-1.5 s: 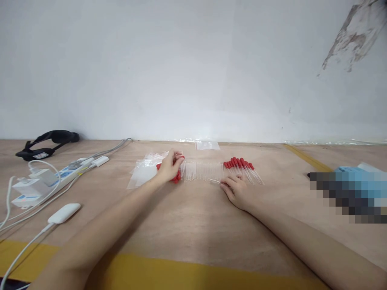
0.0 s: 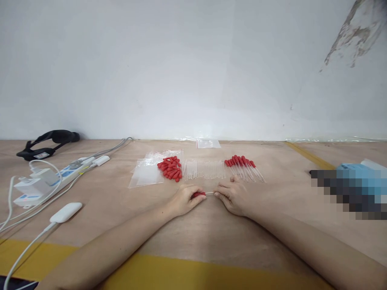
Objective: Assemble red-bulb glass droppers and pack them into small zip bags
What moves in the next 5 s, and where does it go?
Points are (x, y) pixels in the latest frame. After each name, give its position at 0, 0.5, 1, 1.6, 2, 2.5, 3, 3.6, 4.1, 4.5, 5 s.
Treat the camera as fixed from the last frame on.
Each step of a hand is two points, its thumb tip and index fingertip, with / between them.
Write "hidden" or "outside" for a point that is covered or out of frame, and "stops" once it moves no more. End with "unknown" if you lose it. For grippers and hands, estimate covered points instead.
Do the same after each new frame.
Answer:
clear glass dropper tube: (212, 193) (209, 192) (254, 160) (258, 169) hidden hidden hidden hidden hidden hidden hidden
red rubber bulb: (199, 194) (200, 192) (247, 152) (252, 163) hidden hidden hidden hidden hidden hidden hidden
clear glass dropper tube: hidden hidden hidden hidden hidden hidden (220, 181) (218, 177) (218, 178) (212, 185) (209, 189)
red rubber bulb: hidden hidden hidden hidden hidden hidden hidden (170, 154) (165, 153) (195, 187) (196, 188)
left hand: (205, 196)/(206, 196) (205, 195)/(206, 194) (202, 193)/(204, 187) (202, 193)/(204, 189) (202, 193)/(204, 190) (182, 166)/(182, 169) (167, 159)/(174, 156) (168, 159)/(174, 156) (173, 155)/(170, 155) (201, 190)/(197, 185) (201, 190)/(200, 190)
right hand: (217, 192)/(215, 196) (213, 193)/(215, 199) (250, 162)/(252, 165) (252, 166)/(254, 168) (228, 167)/(232, 173) (226, 167)/(227, 170) (223, 182)/(223, 185) (223, 183)/(218, 178) (223, 182)/(217, 180) (217, 188)/(215, 188) (213, 191)/(210, 192)

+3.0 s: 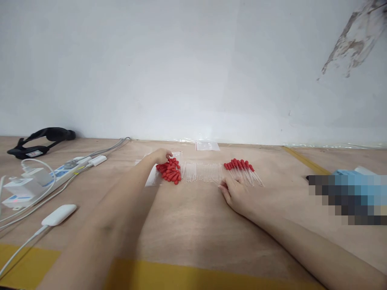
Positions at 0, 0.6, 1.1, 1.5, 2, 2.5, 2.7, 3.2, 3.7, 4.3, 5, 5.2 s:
clear glass dropper tube: (220, 184) (218, 181) (218, 182) (212, 189) (208, 193) (208, 197) (207, 197) (231, 167) hidden hidden hidden hidden
red rubber bulb: hidden (169, 155) (164, 155) (195, 190) (195, 191) (197, 197) (198, 197) (222, 162) hidden hidden hidden hidden
clear glass dropper tube: hidden hidden hidden hidden hidden hidden hidden hidden hidden hidden (220, 168) (218, 182)
left hand: (167, 160)/(173, 158) (167, 161)/(173, 158) (173, 157)/(170, 157) (200, 194)/(197, 188) (201, 194)/(200, 193) (203, 200)/(201, 200) (203, 200)/(201, 199) (199, 196)/(198, 190) (199, 197)/(198, 194) (199, 197)/(198, 193) (174, 158)/(175, 156) (174, 160)/(176, 158)
right hand: (223, 186)/(222, 189) (222, 187)/(218, 182) (222, 186)/(217, 183) (217, 191)/(214, 192) (212, 195)/(210, 196) (211, 197)/(210, 199) (209, 196)/(210, 200) (232, 170)/(229, 173) (233, 168)/(234, 170) (224, 171)/(227, 177) (222, 172)/(222, 175) (220, 183)/(220, 185)

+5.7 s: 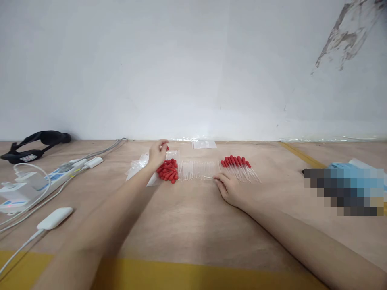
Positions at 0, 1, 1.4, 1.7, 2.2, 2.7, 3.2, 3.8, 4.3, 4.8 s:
clear glass dropper tube: (210, 177) (205, 187) (204, 191) (204, 193) (205, 193) (204, 191) (204, 190) (203, 193) (227, 165) hidden
red rubber bulb: (166, 148) (193, 186) (194, 191) (194, 191) (196, 193) (192, 190) (192, 191) (193, 193) (219, 159) (220, 163)
left hand: (168, 147)/(170, 144) (197, 189)/(198, 187) (198, 192)/(199, 193) (197, 192)/(199, 193) (197, 195)/(200, 193) (198, 192)/(199, 192) (199, 194)/(198, 193) (200, 195)/(199, 194) (197, 195)/(195, 190) (197, 194)/(195, 193)
right hand: (217, 181)/(212, 179) (209, 189)/(203, 188) (209, 192)/(206, 193) (208, 193)/(207, 199) (208, 193)/(209, 204) (207, 192)/(207, 197) (207, 191)/(209, 196) (204, 192)/(207, 199) (227, 166)/(230, 173) (226, 165)/(230, 172)

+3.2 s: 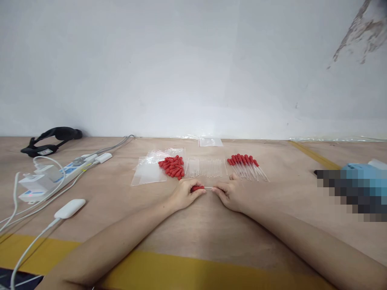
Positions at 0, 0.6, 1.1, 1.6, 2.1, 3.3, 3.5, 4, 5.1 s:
clear glass dropper tube: (210, 188) (209, 190) (234, 163) hidden hidden hidden hidden hidden hidden
red rubber bulb: (198, 188) (199, 190) (225, 157) (226, 161) hidden hidden hidden hidden hidden
clear glass dropper tube: hidden hidden hidden hidden hidden (218, 173) (219, 173) (217, 174) (209, 184)
left hand: (205, 191)/(204, 190) (206, 192)/(204, 191) (203, 192)/(201, 187) (203, 191)/(201, 190) (203, 191)/(201, 190) (183, 157)/(179, 153) (183, 157)/(179, 154) unknown
right hand: (214, 188)/(215, 194) (210, 189)/(213, 197) (234, 164)/(237, 172) (232, 163)/(236, 170) (226, 164)/(229, 168) (225, 177)/(221, 176) (225, 177)/(221, 176) (226, 176)/(223, 176) (214, 187)/(209, 186)

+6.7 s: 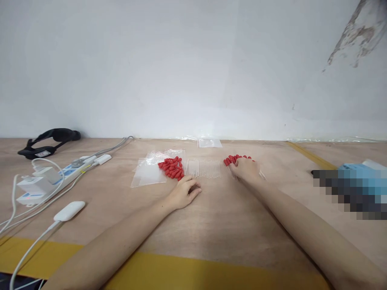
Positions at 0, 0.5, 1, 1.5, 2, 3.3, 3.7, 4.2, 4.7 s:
clear glass dropper tube: hidden hidden (220, 168) (213, 179) (215, 180) (209, 185) (211, 188) (210, 188) (240, 162)
red rubber bulb: hidden hidden hidden hidden (172, 142) (198, 183) (200, 188) (199, 188) (233, 155)
left hand: (200, 190)/(200, 189) (200, 190)/(202, 189) (192, 174)/(191, 176) (177, 157)/(180, 156) (175, 143)/(177, 142) (203, 186)/(202, 185) (205, 191)/(205, 190) (205, 191)/(205, 189) (203, 191)/(203, 186)
right hand: (233, 163)/(237, 168) (222, 166)/(226, 171) (222, 166)/(224, 170) (221, 183)/(219, 182) (223, 181)/(220, 183) (213, 189)/(214, 191) (215, 188)/(213, 190) (212, 188)/(213, 193) (238, 162)/(238, 167)

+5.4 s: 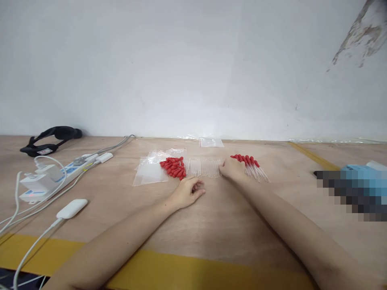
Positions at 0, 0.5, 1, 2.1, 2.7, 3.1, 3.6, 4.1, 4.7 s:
clear glass dropper tube: (218, 168) (218, 160) (221, 177) (214, 190) (214, 191) (212, 189) (232, 165) hidden hidden
red rubber bulb: hidden (177, 171) (192, 175) (203, 188) (203, 191) (201, 189) (226, 158) (224, 161) hidden
left hand: (204, 190)/(203, 185) (181, 173)/(178, 174) (189, 178)/(189, 178) (205, 189)/(207, 190) (207, 193)/(208, 193) (206, 191)/(206, 189) (201, 189)/(201, 184) (201, 189)/(201, 185) (195, 180)/(195, 179)
right hand: (223, 166)/(225, 168) (223, 166)/(224, 168) (228, 181)/(222, 180) (220, 190)/(218, 194) (218, 191)/(219, 195) (214, 190)/(217, 197) (231, 162)/(233, 171) (225, 160)/(229, 167) (219, 167)/(220, 167)

